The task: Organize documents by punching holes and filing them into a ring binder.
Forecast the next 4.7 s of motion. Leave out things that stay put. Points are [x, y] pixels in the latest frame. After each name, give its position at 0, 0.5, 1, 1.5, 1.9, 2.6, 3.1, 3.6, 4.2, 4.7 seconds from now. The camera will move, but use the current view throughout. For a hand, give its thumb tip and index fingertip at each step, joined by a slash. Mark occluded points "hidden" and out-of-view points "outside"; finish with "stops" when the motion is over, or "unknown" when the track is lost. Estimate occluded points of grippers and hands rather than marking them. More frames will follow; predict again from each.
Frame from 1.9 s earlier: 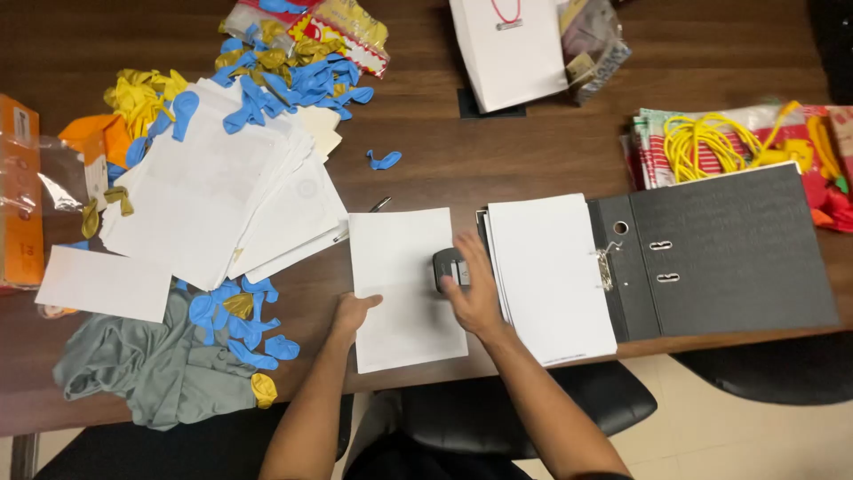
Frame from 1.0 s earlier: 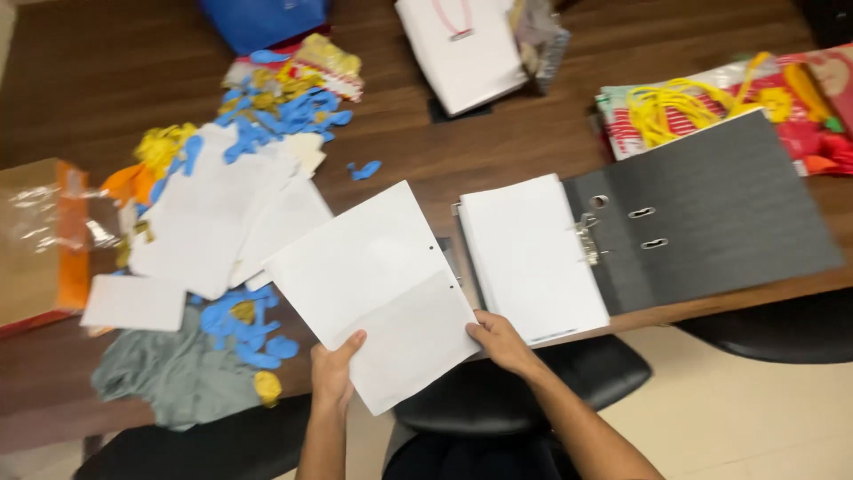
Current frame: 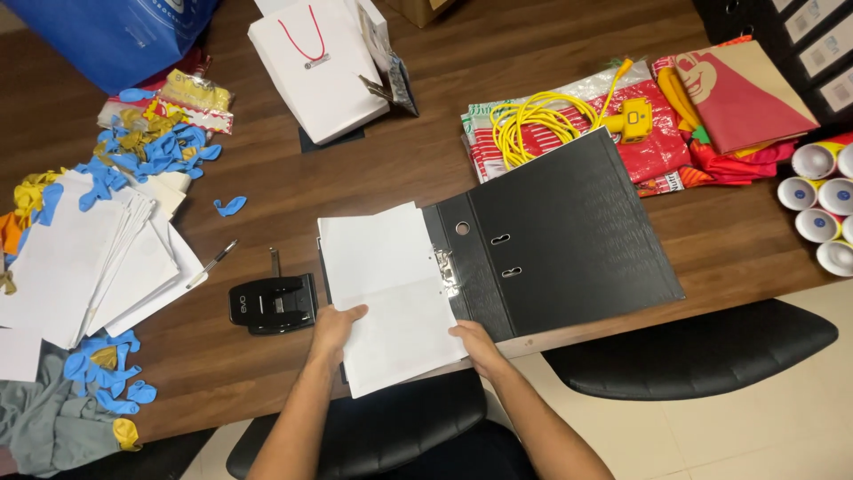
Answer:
left hand: [366, 307]/[364, 304] [369, 301]/[362, 303] [367, 299]/[363, 297] [365, 302]/[362, 303] [363, 304]/[359, 301] [367, 304]/[363, 298] [364, 303]/[354, 305] [379, 336]/[363, 311] [382, 337]/[362, 310] [373, 337]/[354, 310]
right hand: [450, 329]/[440, 327] [453, 329]/[442, 327] [452, 327]/[443, 325] [443, 329]/[437, 335] [445, 330]/[440, 336] [451, 331]/[447, 330] [445, 332]/[449, 315] [402, 337]/[399, 311] [389, 338]/[395, 302] [373, 328]/[384, 284]

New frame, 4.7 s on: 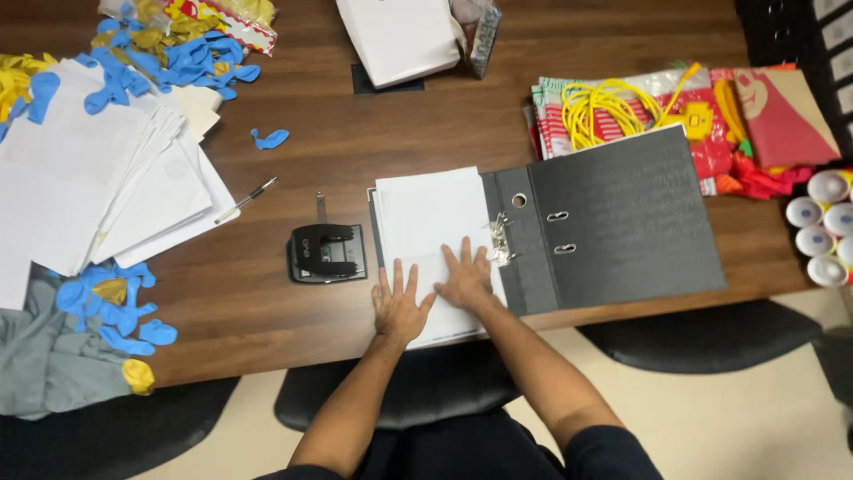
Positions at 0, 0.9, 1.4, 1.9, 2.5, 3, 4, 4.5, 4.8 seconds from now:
left hand: [434, 296]/[414, 265] [362, 372]/[364, 365] [391, 388]/[392, 380] [396, 390]/[398, 382] [293, 381]/[298, 370] [154, 342]/[156, 332] [104, 291]/[106, 281] [178, 389]/[175, 374] [155, 323]/[154, 308]
right hand: [434, 287]/[448, 243] [373, 382]/[369, 369] [415, 395]/[410, 380] [428, 386]/[423, 375] [309, 380]/[305, 372] [188, 376]/[187, 369] [198, 359]/[199, 352] [216, 320]/[228, 311] [174, 336]/[180, 331]

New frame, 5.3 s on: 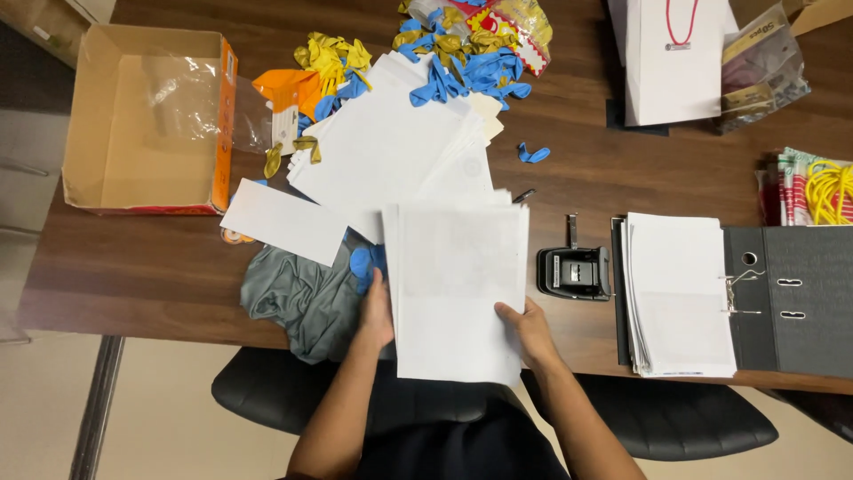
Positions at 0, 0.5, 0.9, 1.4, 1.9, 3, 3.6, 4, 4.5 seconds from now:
left hand: [381, 271]/[409, 274] [419, 314]/[420, 303] [411, 294]/[404, 277] [408, 323]/[400, 319] [399, 316]/[397, 308] [724, 334]/[732, 317] [751, 291]/[760, 268] [743, 269]/[756, 248] [725, 260]/[742, 250]
right hand: [495, 304]/[492, 298] [508, 314]/[503, 306] [503, 304]/[500, 295] [498, 323]/[494, 312] [511, 329]/[507, 316] [675, 341]/[684, 321] [685, 356]/[689, 321] stops

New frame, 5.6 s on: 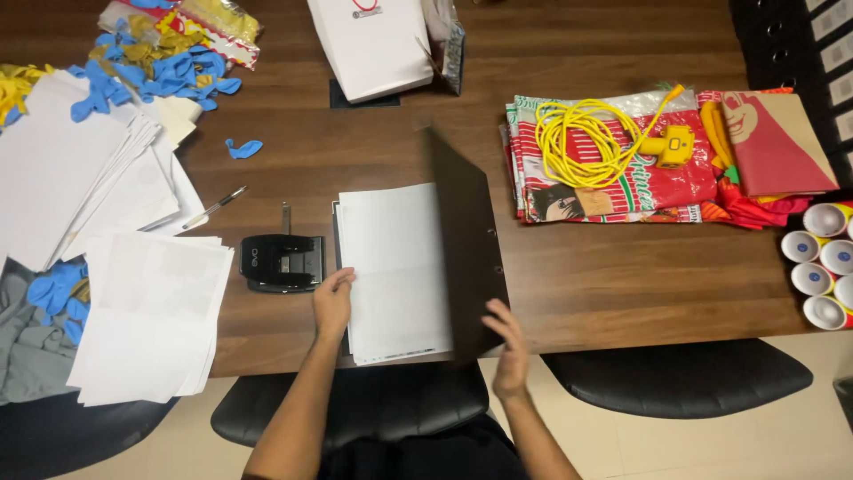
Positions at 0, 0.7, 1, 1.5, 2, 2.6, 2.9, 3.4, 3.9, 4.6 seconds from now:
black lever-arch ring binder: [433, 260] [402, 265] [400, 262] [399, 260] [400, 258] [404, 267] [405, 267] [404, 263] [405, 270] [400, 276]
left hand: [347, 282]/[351, 270] [354, 300]/[338, 273] [394, 302]/[390, 275] [406, 307]/[399, 279] [408, 305]/[399, 277] [362, 316]/[342, 290] [353, 309]/[343, 291] [356, 319]/[340, 295] [349, 318]/[337, 295] [331, 323]/[328, 300]
right hand: [505, 345]/[484, 317] [412, 350]/[411, 328] [415, 346]/[413, 324] [442, 327]/[453, 289] [441, 322]/[452, 286] [475, 310]/[482, 297] [478, 309]/[482, 300] [480, 307]/[485, 304] [476, 317]/[469, 316] [459, 326]/[468, 301]

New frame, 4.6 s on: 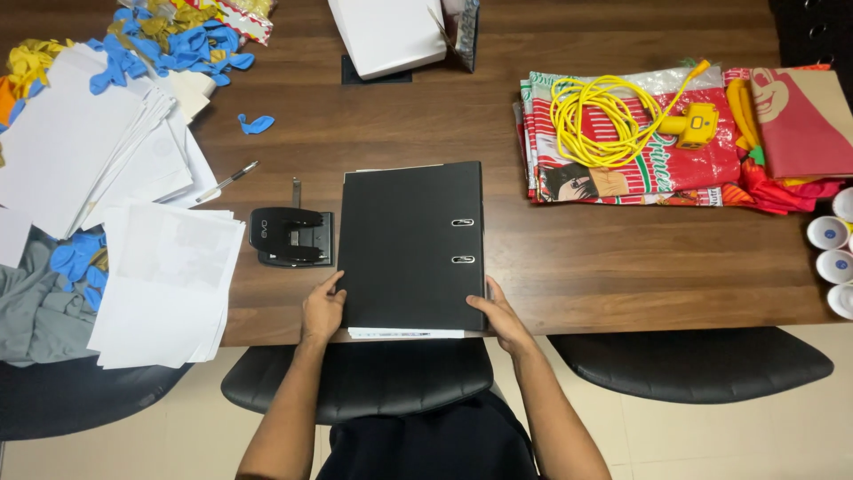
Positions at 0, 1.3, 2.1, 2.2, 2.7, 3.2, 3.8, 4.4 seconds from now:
black lever-arch ring binder: [412, 248] [416, 227] [412, 234] [412, 237] [431, 235] [423, 240] [414, 239] [433, 252]
left hand: [345, 293]/[341, 271] [460, 271]/[460, 236] [358, 275]/[338, 252] [360, 277]/[339, 254] [325, 276]/[324, 239] [355, 258]/[356, 247] [344, 258]/[339, 230] [361, 302]/[358, 277]
right hand: [469, 297]/[480, 274] [470, 261]/[484, 237] [485, 276]/[492, 269] [479, 279]/[485, 270] [515, 256]/[503, 255] [564, 243]/[528, 277] [481, 257]/[498, 239] [479, 269]/[499, 234]

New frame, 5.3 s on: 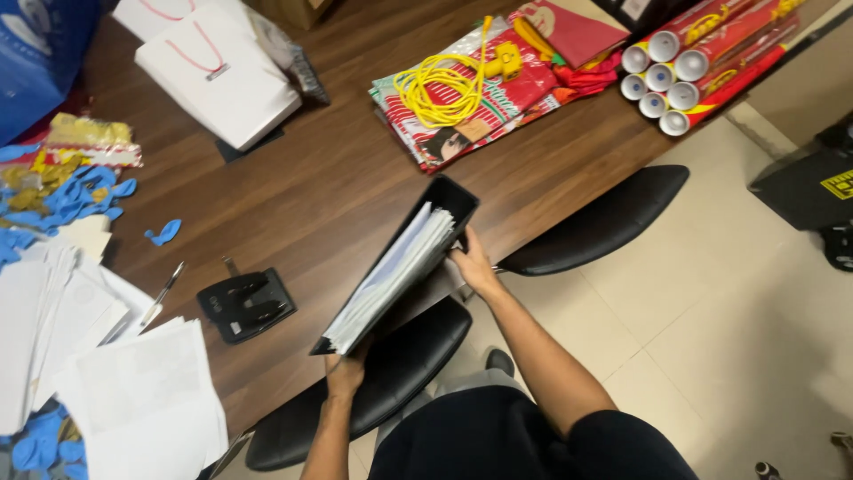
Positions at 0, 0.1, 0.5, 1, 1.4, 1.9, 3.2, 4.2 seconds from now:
black lever-arch ring binder: [399, 267] [403, 262] [477, 199] [551, 163] [549, 93] outside outside outside
left hand: [362, 342]/[361, 330] [379, 337]/[373, 327] [456, 280]/[448, 279] [505, 241]/[496, 239] [482, 180]/[478, 176] [422, 34]/[412, 22] [408, 92]/[383, 76] [818, 171]/[811, 175]
right hand: [452, 250]/[456, 220] [457, 248]/[467, 213] [533, 259]/[528, 236] [575, 236]/[572, 212] [605, 117]/[615, 83] [526, 10]/outside [510, 71]/[517, 47] [848, 236]/[835, 221]

